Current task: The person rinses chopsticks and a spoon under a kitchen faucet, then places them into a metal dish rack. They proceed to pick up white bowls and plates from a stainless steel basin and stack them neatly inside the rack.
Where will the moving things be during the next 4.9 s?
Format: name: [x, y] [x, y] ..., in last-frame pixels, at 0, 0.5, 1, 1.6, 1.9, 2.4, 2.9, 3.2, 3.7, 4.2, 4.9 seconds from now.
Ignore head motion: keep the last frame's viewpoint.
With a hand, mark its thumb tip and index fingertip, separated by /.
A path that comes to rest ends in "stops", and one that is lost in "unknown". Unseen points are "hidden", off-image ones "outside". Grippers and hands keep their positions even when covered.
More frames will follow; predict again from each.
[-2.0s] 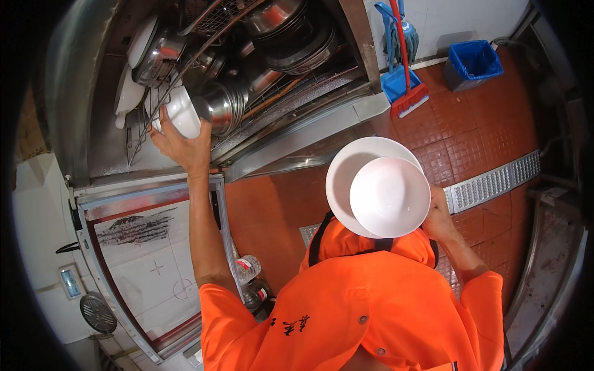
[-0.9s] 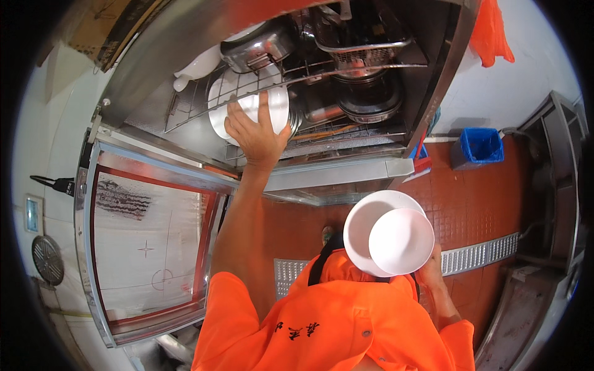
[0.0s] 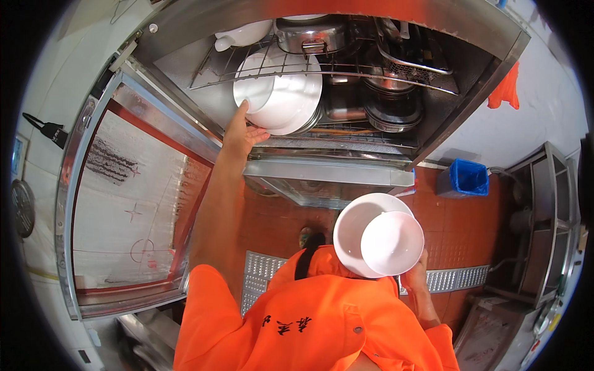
stack of white dishes: [278, 92] [287, 91] [292, 88] [279, 78] [285, 70] [288, 63] stops
small white bowl: [392, 243] [390, 245] [389, 246] [386, 248] [366, 249] [343, 251] [340, 245] [341, 245] [344, 243] [339, 244] [343, 137]
white plate: [372, 232] [372, 234] [372, 236] [374, 238] [378, 237] [357, 222] [349, 216] [350, 215] [355, 220] [356, 228] [371, 239]
left hand: [243, 100]/[249, 116] [253, 94]/[255, 105] [257, 86]/[258, 95] [241, 73]/[250, 76] [251, 55]/[258, 57] [255, 38]/[265, 43] [266, 51]/[266, 46] [252, 43]/[256, 51] [330, 229]/[338, 203] [327, 224]/[335, 216] [327, 132]/[335, 126]
right hand: [401, 252]/[397, 240] [398, 255]/[395, 251] [398, 256]/[394, 251] [399, 257]/[394, 254] [397, 259]/[391, 251] [378, 250]/[374, 238] [373, 244]/[370, 231] [374, 244]/[370, 232] [373, 246]/[367, 238] [373, 250]/[369, 241] [393, 257]/[389, 250]

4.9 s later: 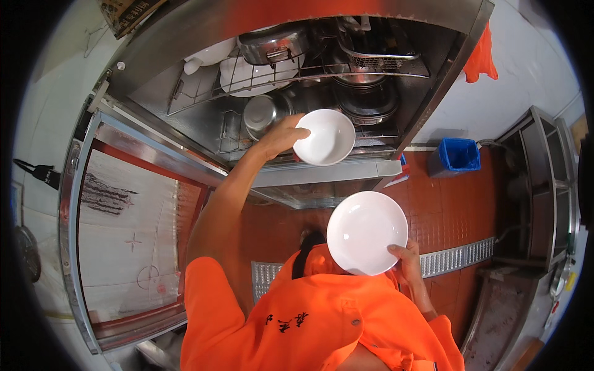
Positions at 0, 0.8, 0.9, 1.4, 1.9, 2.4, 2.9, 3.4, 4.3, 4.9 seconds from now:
small white bowl: [324, 137] [294, 134] [296, 140] [322, 215] [310, 184] [310, 188] [361, 254] [363, 274] [364, 278] [368, 276]
white plate: [368, 233] [367, 233] [367, 232] [363, 225] [371, 234] [374, 239] [367, 228] [361, 241] [366, 248] [370, 246]
left hand: [307, 135]/[314, 127] [278, 124]/[282, 115] [280, 130]/[284, 120] [310, 193]/[314, 185] [292, 187]/[300, 160] [292, 192]/[306, 171] [343, 242]/[361, 224] [350, 258]/[358, 243] [324, 68]/[324, 71] [333, 58]/[332, 60]
right hand: [391, 247]/[387, 241] [390, 249]/[385, 241] [390, 249]/[384, 240] [384, 241]/[379, 231] [392, 252]/[387, 241] [393, 256]/[390, 243] [386, 252]/[382, 239] [384, 259]/[377, 251] [393, 263]/[384, 258] [396, 262]/[387, 256]

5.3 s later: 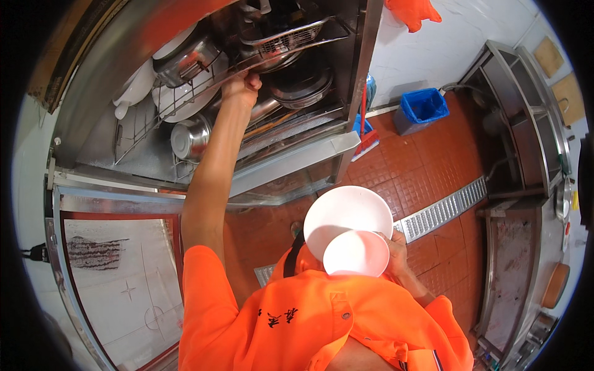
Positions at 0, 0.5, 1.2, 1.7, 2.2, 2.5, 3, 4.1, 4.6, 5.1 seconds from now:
small white bowl: [355, 255] [355, 254] [354, 253] [357, 252] [357, 253] [358, 254] [357, 253] [344, 248] [268, 220] [251, 215]
white plate: [348, 225] [346, 225] [344, 225] [348, 224] [348, 225] [349, 224] [348, 223] [342, 218] [350, 217] [355, 209]
stainless steel bowl: [272, 50] [240, 111] [185, 158] [180, 145] [180, 138] stops
left hand: [244, 61]/[246, 59] [214, 136]/[215, 128] [178, 188]/[179, 186] [179, 175]/[179, 174] [190, 167]/[174, 164] [196, 166]/[171, 162] [197, 165]/[172, 163] [328, 240]/[336, 223] [259, 234]/[266, 207] [250, 227]/[260, 205]
right hand: [379, 234]/[370, 229] [377, 231]/[367, 228] [375, 230]/[366, 227] [378, 230]/[369, 226] [378, 232]/[369, 227] [380, 231]/[371, 227] [379, 231]/[370, 227] [370, 228]/[363, 223] [375, 224]/[368, 219] [377, 216]/[369, 205]

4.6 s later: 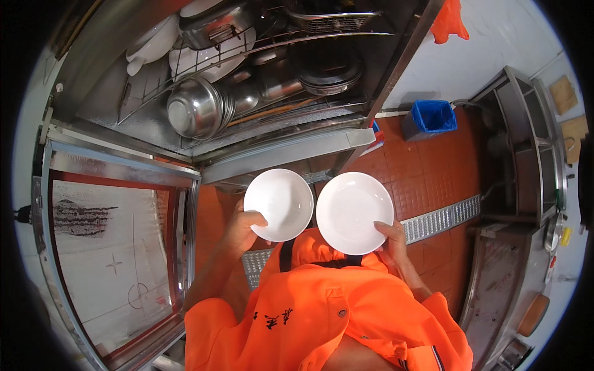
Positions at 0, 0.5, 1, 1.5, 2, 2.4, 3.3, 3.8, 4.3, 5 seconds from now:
small white bowl: [278, 205] [270, 195] [248, 117] [270, 85] [271, 72] [274, 69] [269, 70] stops
white plate: [355, 213] [360, 206] [358, 216] [377, 220] [379, 219] [377, 218] [378, 219] [378, 215] [379, 175] [335, 79]
stacked steel trays with tongs: [329, 68] [329, 68] [329, 68] [329, 68] [329, 68] [329, 68] [330, 68] [316, 77] [261, 171] [251, 227]
left hand: [263, 219]/[272, 191] [254, 210]/[266, 188] [241, 135]/[241, 99] [254, 91]/[277, 71] [253, 91]/[281, 60] [270, 89]/[278, 63] [307, 59]/[307, 75] [283, 72]/[282, 80] [221, 188]/[238, 179] [222, 242]/[235, 222]
right hand: [379, 224]/[372, 217] [383, 216]/[375, 204] [382, 225]/[371, 212] [398, 232]/[390, 216] [400, 233]/[392, 217] [399, 230]/[392, 216] [401, 231]/[392, 215] [402, 226]/[394, 215] [406, 192]/[399, 181] [355, 92]/[351, 90]

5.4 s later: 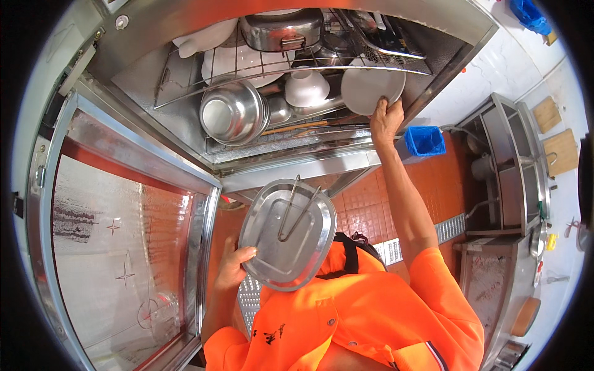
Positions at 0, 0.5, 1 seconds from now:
left hand: [251, 249]/[261, 233] [249, 237]/[260, 221] [250, 238]/[263, 220]
right hand: [382, 98]/[387, 97] [385, 90]/[393, 89] [376, 81]/[388, 79]

